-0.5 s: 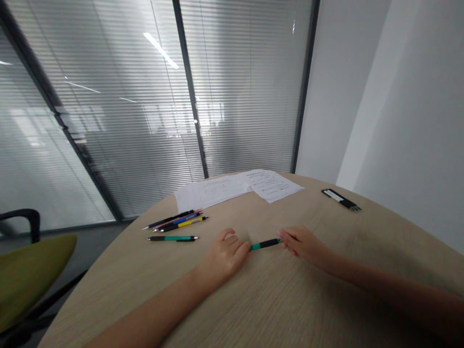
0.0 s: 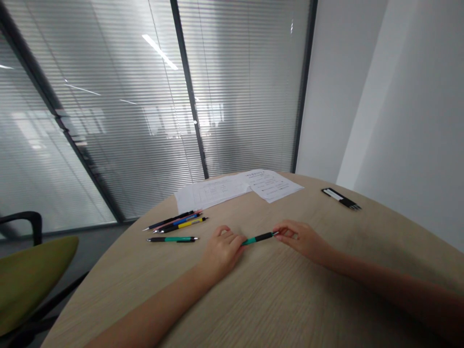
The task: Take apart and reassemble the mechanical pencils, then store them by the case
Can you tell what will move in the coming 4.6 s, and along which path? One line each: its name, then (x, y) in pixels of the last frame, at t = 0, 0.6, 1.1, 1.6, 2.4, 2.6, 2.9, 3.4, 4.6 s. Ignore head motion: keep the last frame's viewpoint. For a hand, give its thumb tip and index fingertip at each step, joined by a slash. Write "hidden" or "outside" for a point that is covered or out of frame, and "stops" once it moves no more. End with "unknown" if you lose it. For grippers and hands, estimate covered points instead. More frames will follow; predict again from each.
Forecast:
green and black mechanical pencil: (255, 239) (258, 244) (256, 241) (256, 241) (257, 241) (259, 245) (257, 241) (259, 245) (277, 224)
left hand: (245, 245)/(246, 243) (247, 250)/(250, 247) (246, 247)/(248, 245) (247, 248)/(249, 246) (246, 248)/(249, 246) (247, 250)/(251, 247) (246, 248)/(247, 245) (246, 250)/(249, 247) (249, 246)/(250, 232)
right hand: (277, 237)/(272, 234) (279, 236)/(286, 250) (278, 241)/(275, 238) (279, 240)/(273, 232) (278, 239)/(277, 240) (279, 237)/(284, 247) (279, 240)/(273, 237) (278, 241)/(286, 252) (284, 229)/(276, 225)

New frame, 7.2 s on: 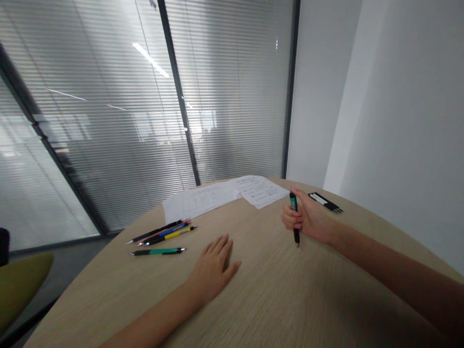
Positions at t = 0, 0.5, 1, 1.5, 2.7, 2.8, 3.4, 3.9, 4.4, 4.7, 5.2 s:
green and black mechanical pencil: (295, 218) (296, 218) (295, 220) (307, 204) (315, 205) stops
right hand: (289, 190)/(301, 215) (289, 190)/(302, 214) (282, 206)/(282, 212) (312, 208)/(303, 204) (323, 210)/(318, 210) (325, 212)/(323, 213) (335, 216)/(336, 221) (332, 211)/(334, 215) stops

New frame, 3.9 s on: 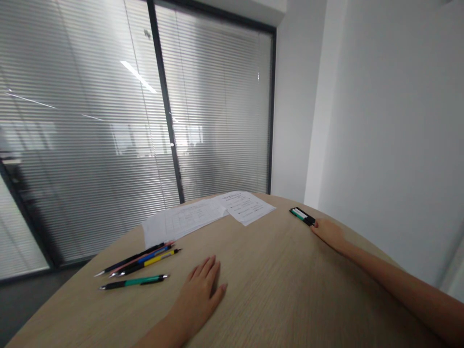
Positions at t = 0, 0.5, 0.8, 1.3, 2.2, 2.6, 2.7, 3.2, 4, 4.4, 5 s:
green and black mechanical pencil: (134, 282) (134, 282) (134, 282) (134, 282) (134, 282) (134, 282) (134, 282) (124, 288) (166, 276) stops
left hand: (224, 284)/(220, 263) (224, 285)/(220, 263) (223, 285)/(219, 264) (223, 284)/(219, 264) (225, 287)/(220, 265) (201, 283)/(211, 269) (190, 285)/(199, 264) (164, 275)/(167, 284) (166, 227)/(165, 246) (160, 239)/(149, 248) (163, 238)/(155, 248)
right hand: (314, 226)/(315, 230) (311, 226)/(315, 230) (311, 225)/(315, 230) (311, 226)/(316, 231) (260, 255)/(255, 242) (260, 258)/(254, 247) stops

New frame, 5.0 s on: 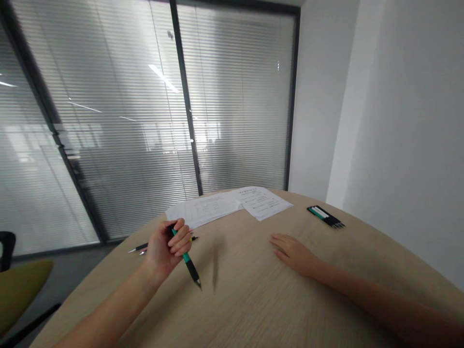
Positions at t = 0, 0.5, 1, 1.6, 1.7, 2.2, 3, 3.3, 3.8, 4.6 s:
left hand: (181, 224)/(173, 232) (178, 223)/(170, 232) (178, 222)/(169, 231) (179, 219)/(174, 232) (177, 218)/(174, 232) (180, 226)/(171, 233) (176, 217)/(176, 233) (182, 226)/(174, 234) (175, 216)/(176, 233) (166, 213)/(173, 233)

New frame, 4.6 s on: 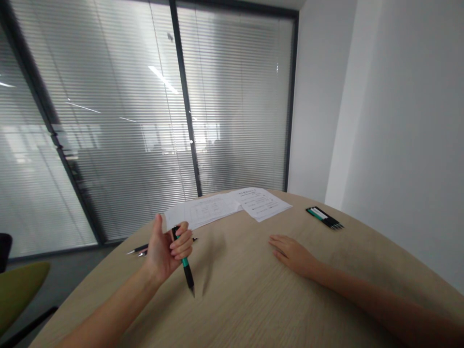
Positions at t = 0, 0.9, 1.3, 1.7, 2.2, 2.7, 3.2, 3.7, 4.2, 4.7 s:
green and black mechanical pencil: (184, 260) (189, 259) (223, 254) (243, 253) (252, 244) stops
left hand: (165, 214)/(173, 235) (179, 219)/(183, 234) (217, 239)/(212, 237) (232, 241)/(228, 243) (239, 248)/(234, 246) (238, 259)/(240, 253) (241, 249)/(236, 256) (235, 240)/(233, 258) (238, 245)/(233, 256) (237, 245)/(233, 255)
right hand: (274, 252)/(268, 243) (274, 252)/(268, 243) (270, 253)/(263, 248) (264, 261)/(265, 268) (274, 239)/(275, 251) (277, 236)/(280, 253) (274, 240)/(278, 255) (271, 243)/(274, 254) (273, 241)/(278, 256) (274, 239)/(276, 255)

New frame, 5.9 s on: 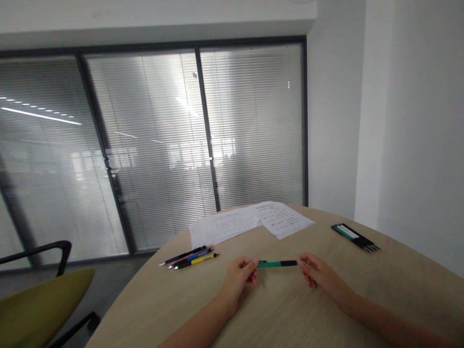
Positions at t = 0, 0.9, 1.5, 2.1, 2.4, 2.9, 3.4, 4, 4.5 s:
small metal pencil tip cone: hidden hidden hidden hidden (299, 260) (300, 257) (304, 252) hidden hidden
right hand: (296, 261)/(300, 271) (296, 261)/(297, 264) (297, 261)/(299, 267) (298, 259)/(302, 273) (299, 260)/(303, 270) (298, 259)/(300, 261) (304, 254)/(305, 257) (323, 255)/(322, 259) (326, 258)/(323, 262)

